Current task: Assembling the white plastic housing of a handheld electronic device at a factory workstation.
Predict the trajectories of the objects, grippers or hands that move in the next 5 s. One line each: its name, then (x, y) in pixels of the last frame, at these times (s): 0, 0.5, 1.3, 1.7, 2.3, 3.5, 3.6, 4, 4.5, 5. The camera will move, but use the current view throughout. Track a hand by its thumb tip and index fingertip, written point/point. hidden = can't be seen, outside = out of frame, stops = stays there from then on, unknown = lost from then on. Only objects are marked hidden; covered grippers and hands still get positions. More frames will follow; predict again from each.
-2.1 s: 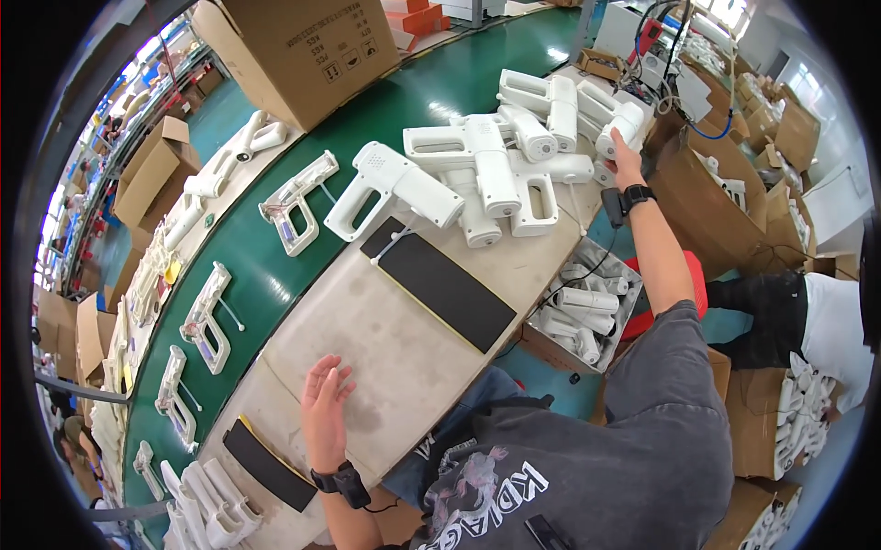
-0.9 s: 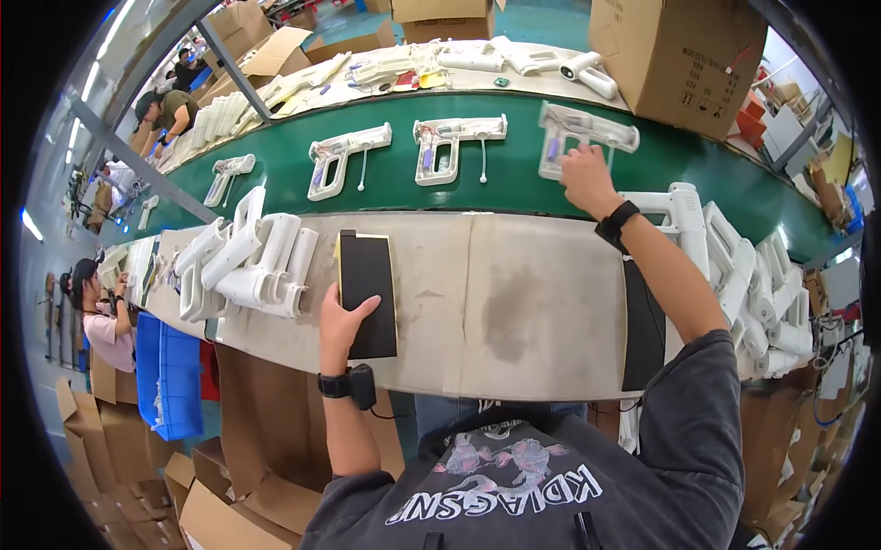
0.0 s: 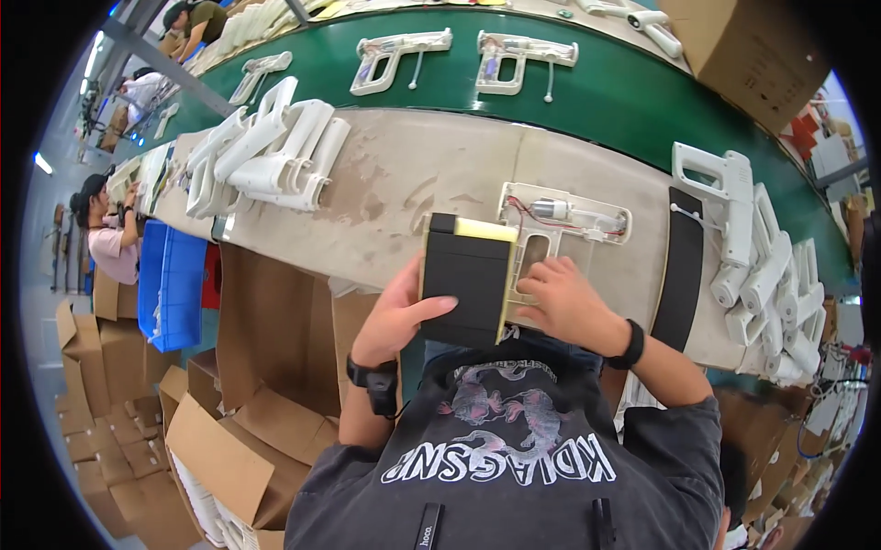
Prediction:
black foam pad sheet with yellow backing: (467, 282) (506, 331) (434, 209) (434, 209) (434, 209) (443, 276) (447, 284) (460, 324) (433, 241) (438, 230)
small black foam pad: hidden (514, 295) (629, 221) (622, 226) (616, 220) (557, 209) stops
small black foam pad: hidden hidden hidden hidden hidden hidden hidden (488, 311) (515, 255) (513, 261)
left hand: (450, 298)/(449, 245) (500, 343)/(505, 304) (525, 209)/(524, 191) (548, 218)/(555, 200) (549, 219)/(558, 204) (449, 304)/(442, 247) (446, 317)/(442, 258) (441, 365)/(460, 315) (422, 229)/(399, 190) (292, 143)/(272, 129)
right hand: (528, 304)/(528, 289) (522, 309)/(510, 287) (628, 229)/(628, 217) (619, 234)/(619, 221) (614, 230)/(618, 215) (486, 252)/(473, 232) (488, 263)/(474, 241) (506, 313)/(487, 292) (538, 270)/(505, 258) (549, 256)/(524, 244)

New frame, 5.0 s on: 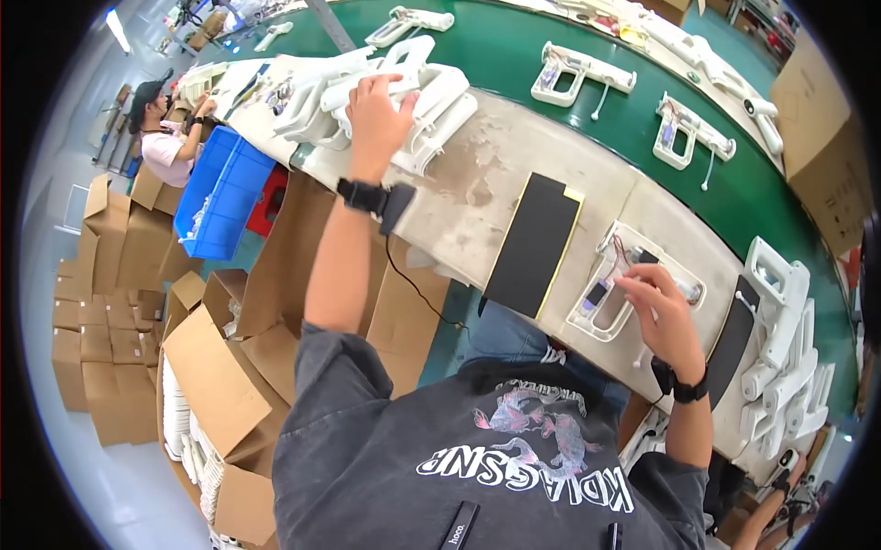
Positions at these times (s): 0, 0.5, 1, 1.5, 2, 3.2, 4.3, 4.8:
black foam pad sheet with yellow backing: (533, 245) (533, 245) (533, 245) (533, 245) (533, 245) (533, 245) (507, 236) (555, 264)
white housing half with motor and wiring: (628, 275) (628, 275) (628, 275) (628, 275) (635, 280) (681, 325) (815, 391) (815, 391)
white housing cover with vent holes: (392, 69) (396, 59) (483, 22) (630, 285) (640, 267) (692, 317) (817, 387) (817, 387)
white housing half with motor and wiring: (690, 131) (690, 131) (690, 131) (690, 131) (690, 131) (690, 131) (690, 131) (724, 162)
left hand: (418, 100)/(401, 79) (422, 59)/(405, 54) (493, 50)/(479, 30) (572, 319)/(594, 328) (613, 256)/(635, 219) (623, 269)/(643, 219) (513, 229)/(488, 179) (546, 256)/(545, 222)
right hand: (631, 300)/(617, 282) (641, 325)/(633, 306) (710, 312)/(712, 284) (689, 313)/(702, 262) (683, 310)/(701, 270) (732, 381)/(737, 346) (803, 451)/(800, 447) (708, 205)/(706, 195)

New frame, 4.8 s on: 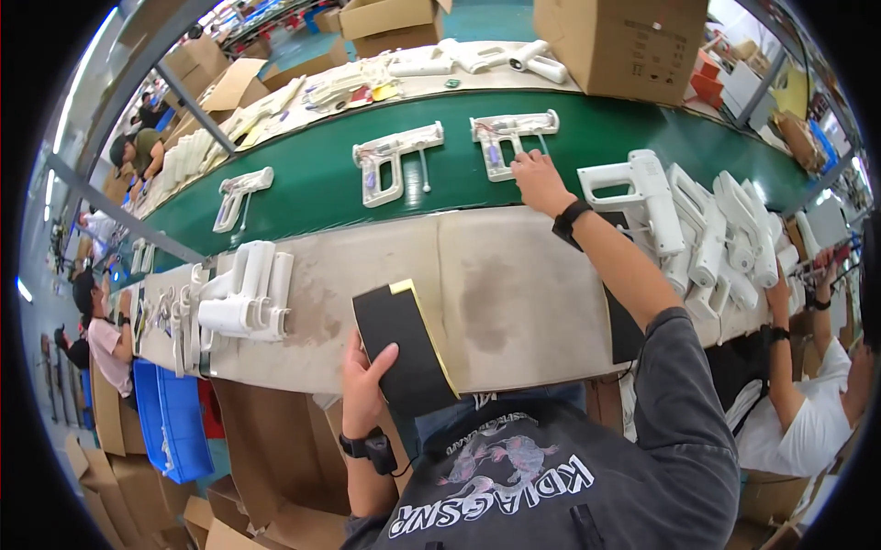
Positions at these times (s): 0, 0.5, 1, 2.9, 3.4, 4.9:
black foam pad sheet with yellow backing: (403, 348) (393, 390) (400, 388) (412, 358) (438, 392) (374, 307)
white housing half with motor and wiring: (511, 137) (496, 146) (472, 275) (481, 308) stops
small black foam pad: hidden hidden hidden (386, 314) (438, 364) (460, 347)
left hand: (394, 346)/(382, 318) (388, 390)/(375, 354) (395, 392)/(383, 351) (402, 364)/(373, 322) (428, 407)/(422, 367) (254, 278)/(239, 268)
right hand: (525, 181)/(518, 175) (505, 191)/(502, 186) (483, 345)/(479, 337) (482, 291)/(474, 278) (453, 373)/(434, 359) (515, 316)/(502, 317)

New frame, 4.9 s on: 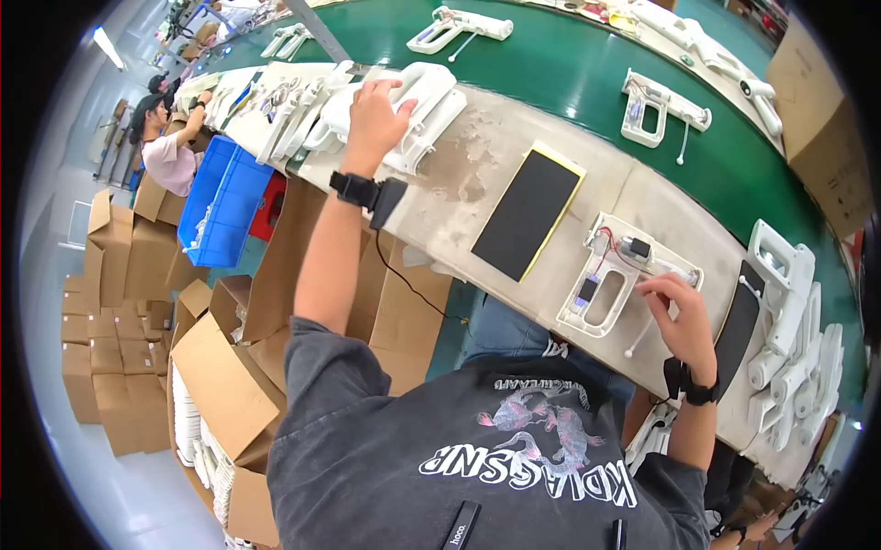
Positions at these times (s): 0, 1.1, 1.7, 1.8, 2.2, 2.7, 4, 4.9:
white housing half with motor and wiring: (619, 268) (619, 268) (623, 269) (623, 269) (619, 268) (619, 268) (612, 287) (616, 355)
white housing cover with vent holes: (392, 94) (651, 257) (649, 257) (648, 257) (646, 256) (642, 257) (629, 280) (621, 340)
left hand: (414, 97)/(401, 79) (567, 294)/(581, 296) (601, 246)/(621, 203) (601, 248)/(620, 208) (601, 250)/(619, 220) (598, 250)/(618, 218) (589, 290)/(620, 243) (617, 376)/(619, 314)
right hand: (653, 298)/(643, 290) (697, 302)/(712, 247) (677, 296)/(696, 257) (676, 296)/(695, 256) (674, 295)/(690, 256) (675, 293)/(689, 253) (675, 287)/(681, 250) (618, 381)/(634, 301)

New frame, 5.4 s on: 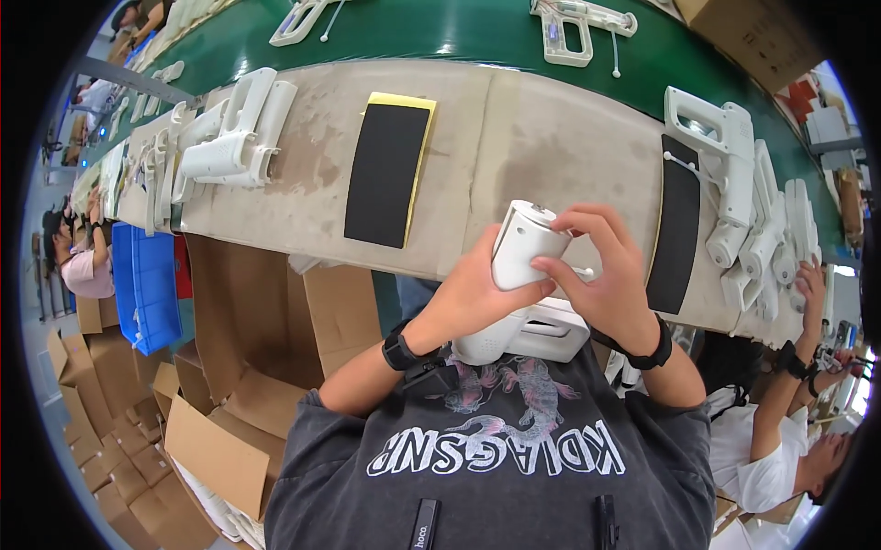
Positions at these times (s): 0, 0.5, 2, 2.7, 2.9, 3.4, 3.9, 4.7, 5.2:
white housing half with motor and wiring: (529, 282) (519, 270) (516, 196) (517, 200) (523, 202) (523, 205) (510, 207) (507, 213) (515, 203)
white housing cover with vent holes: (515, 275) (508, 260) (519, 180) (519, 186) (525, 187) (526, 191) (513, 192) (510, 198) (521, 185)
left hand: (549, 293)/(526, 234) (542, 260)/(548, 202) (539, 207)/(562, 153) (542, 218)/(565, 155) (548, 213)/(566, 156) (532, 211)/(559, 156) (525, 205)/(554, 154) (544, 228)/(558, 146) (536, 211)/(541, 148)
right hand: (544, 262)/(561, 224) (571, 253)/(539, 167) (583, 205)/(582, 152) (583, 207)/(586, 155) (581, 208)/(585, 158) (578, 209)/(582, 159) (576, 190)/(583, 145) (575, 132)/(568, 149) (582, 187)/(572, 152)

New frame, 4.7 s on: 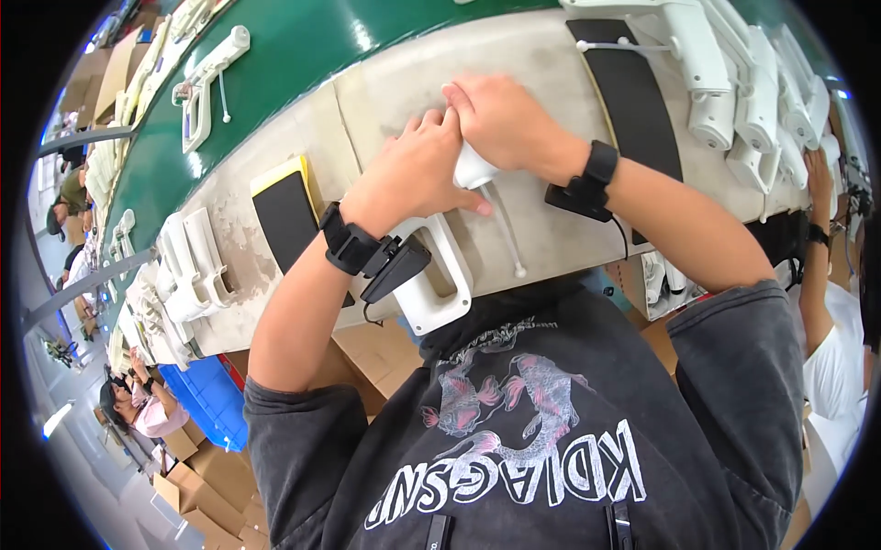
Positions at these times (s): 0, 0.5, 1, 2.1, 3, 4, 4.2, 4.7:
white housing half with motor and wiring: (429, 217) (429, 204) (418, 197) (433, 202) (431, 200) (487, 305) (488, 318) (520, 263)
white housing cover with vent holes: (424, 201) (423, 184) (410, 177) (427, 182) (426, 181) (471, 290) (477, 304) (517, 240)
left hand: (479, 206)/(449, 108) (457, 198)/(425, 129) (448, 183)/(426, 121) (449, 190)/(432, 132) (447, 189)/(427, 139) (498, 319)/(469, 250) (499, 328)/(471, 271) (483, 295)/(467, 215)
right hand: (447, 90)/(457, 108) (487, 149)/(452, 118) (507, 150)/(455, 106) (508, 160)/(457, 113) (508, 155)/(457, 116) (506, 296)/(481, 216) (515, 330)/(485, 250) (605, 210)/(591, 168)

